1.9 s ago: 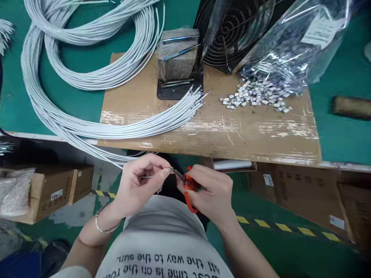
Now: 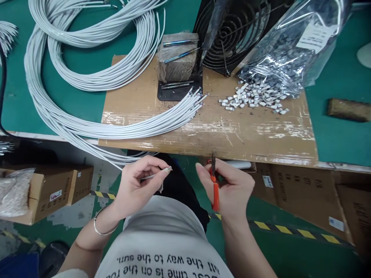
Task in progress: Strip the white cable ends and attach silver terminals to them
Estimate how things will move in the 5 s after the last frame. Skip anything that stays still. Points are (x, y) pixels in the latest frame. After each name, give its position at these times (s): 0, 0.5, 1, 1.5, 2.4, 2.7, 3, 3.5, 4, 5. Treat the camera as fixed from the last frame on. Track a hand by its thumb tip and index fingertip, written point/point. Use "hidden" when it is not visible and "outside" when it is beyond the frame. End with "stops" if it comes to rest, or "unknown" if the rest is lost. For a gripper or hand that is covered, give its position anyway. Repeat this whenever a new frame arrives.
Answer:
red-handled scissors: (214, 180) (189, 184) (186, 184) (185, 184) (183, 182) (182, 181) (183, 181) (183, 184) (183, 185) (203, 176)
left hand: (170, 170)/(169, 172) (163, 167)/(170, 176) (164, 170)/(169, 179) (165, 171)/(169, 181) (161, 163)/(165, 175) (161, 164)/(164, 174) (162, 163)/(164, 173) (167, 167)/(168, 175) stops
right hand: (197, 163)/(211, 185) (176, 174)/(191, 188) (177, 179)/(196, 189) (176, 179)/(197, 191) (178, 174)/(196, 188) (178, 174)/(195, 190) (177, 174)/(192, 188) (173, 177)/(188, 190) (176, 177)/(194, 192) (181, 167)/(177, 170)

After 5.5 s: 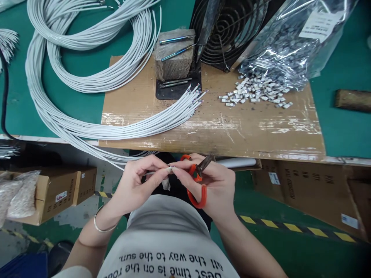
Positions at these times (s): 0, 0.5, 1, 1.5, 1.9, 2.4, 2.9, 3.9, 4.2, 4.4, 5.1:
red-handled scissors: (197, 175) (193, 171) (202, 172) (196, 184) (191, 185) (195, 187) (194, 188) (190, 185) stops
left hand: (171, 169)/(169, 177) (167, 168)/(170, 178) (164, 161)/(170, 167) (166, 165)/(172, 174) (167, 168)/(173, 176) (172, 173)/(175, 188) (173, 177)/(176, 190) (166, 169)/(170, 181) (165, 171)/(170, 182) (166, 172)/(171, 183) (168, 174)/(171, 183)
right hand: (174, 168)/(170, 172) (176, 162)/(178, 174) (182, 164)/(186, 175) (179, 175)/(198, 186) (185, 175)/(200, 190) (190, 178)/(204, 193) (189, 179)/(202, 194) (182, 177)/(195, 192) (182, 179)/(195, 192) (182, 178)/(195, 193) (179, 173)/(192, 192)

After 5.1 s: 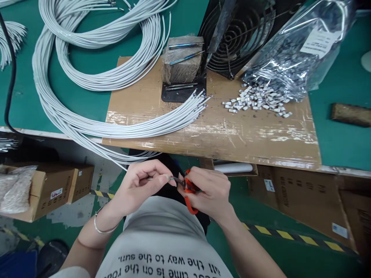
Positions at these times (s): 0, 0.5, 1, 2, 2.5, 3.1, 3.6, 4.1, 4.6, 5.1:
red-handled scissors: (188, 187) (242, 200) (185, 186) (186, 187) (183, 188) (188, 190) (185, 190) (185, 190) (183, 189) (240, 182)
single white cable: (147, 178) (140, 180) (145, 178) (145, 178) (146, 179) (143, 177) (145, 178) (146, 179) (149, 180) (144, 176)
left hand: (171, 174)/(173, 184) (161, 176)/(167, 185) (167, 168)/(171, 180) (167, 170)/(170, 180) (170, 171)/(173, 179) (166, 166)/(168, 177) (167, 167)/(167, 177) (167, 169)/(167, 177) (170, 170)/(172, 177) (164, 166)/(167, 176)
right hand: (180, 174)/(193, 193) (225, 169)/(225, 196) (179, 177)/(193, 193) (180, 179)/(193, 195) (177, 177)/(186, 196) (178, 177)/(190, 194) (180, 178)/(193, 196) (180, 179)/(193, 198) (179, 179)/(191, 199) (217, 160)/(222, 189)

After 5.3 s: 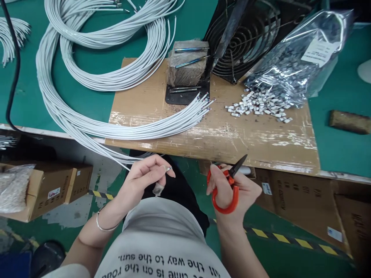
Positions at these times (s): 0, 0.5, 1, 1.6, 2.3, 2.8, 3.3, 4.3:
red-handled scissors: (227, 182) (203, 191) (187, 188) (189, 188) (187, 189) (242, 182) (205, 189) (188, 189)
left hand: (169, 163)/(171, 175) (172, 160)/(169, 167) (173, 163)/(169, 169) (173, 165)/(171, 170) (174, 169)/(174, 176) (168, 164)/(169, 173) (170, 163)/(171, 173) (172, 167)/(170, 175)
right hand: (207, 164)/(209, 190) (190, 172)/(203, 193) (186, 178)/(197, 197) (189, 178)/(200, 197) (189, 172)/(194, 193) (220, 162)/(219, 183) (190, 172)/(206, 190) (186, 180)/(200, 197)

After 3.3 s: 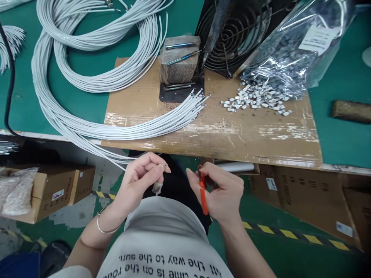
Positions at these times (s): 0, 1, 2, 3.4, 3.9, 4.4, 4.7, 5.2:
red-handled scissors: (203, 187) (186, 187) (188, 186) hidden hidden (244, 183) (245, 182) (238, 182)
small bunch of white cables: hidden hidden hidden hidden hidden hidden (133, 140) (149, 153)
left hand: (165, 162)/(166, 172) (167, 166)/(166, 173) (170, 168)/(167, 176) (167, 171)/(167, 180) (169, 183)/(178, 172) (138, 148)/(142, 137) (135, 139)/(137, 137) (160, 155)/(169, 145)
right hand: (188, 170)/(203, 188) (184, 178)/(198, 196) (187, 176)/(198, 195) unknown

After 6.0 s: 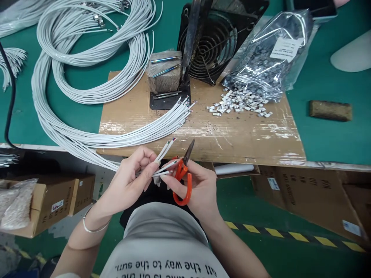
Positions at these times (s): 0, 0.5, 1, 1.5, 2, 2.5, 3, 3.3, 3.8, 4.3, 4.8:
red-handled scissors: (183, 171) (189, 175) (207, 171) (182, 190) (182, 192) (182, 192) (182, 193) (185, 191) (205, 180) (186, 176) (211, 169)
small bunch of white cables: (139, 171) (140, 174) (134, 177) (135, 180) (135, 181) (136, 181) (136, 181) (137, 180) (135, 177) (137, 180) (138, 182)
left hand: (159, 160)/(154, 167) (165, 171)/(157, 168) (156, 170)/(157, 174) (157, 171)/(161, 171) (157, 173)/(159, 178) (157, 174)/(160, 179) (157, 175)/(160, 179) (158, 173)/(166, 176) (160, 171)/(162, 175) (161, 174)/(154, 179) (163, 179)/(161, 185)
right hand: (157, 176)/(164, 172) (165, 170)/(169, 175) (187, 157)/(191, 175) (165, 180)/(189, 193) (168, 182)/(192, 193) (172, 184)/(195, 194) (172, 184)/(194, 197) (176, 176)/(193, 197) (186, 164)/(194, 184) (159, 175)/(160, 169) (182, 157)/(195, 179)

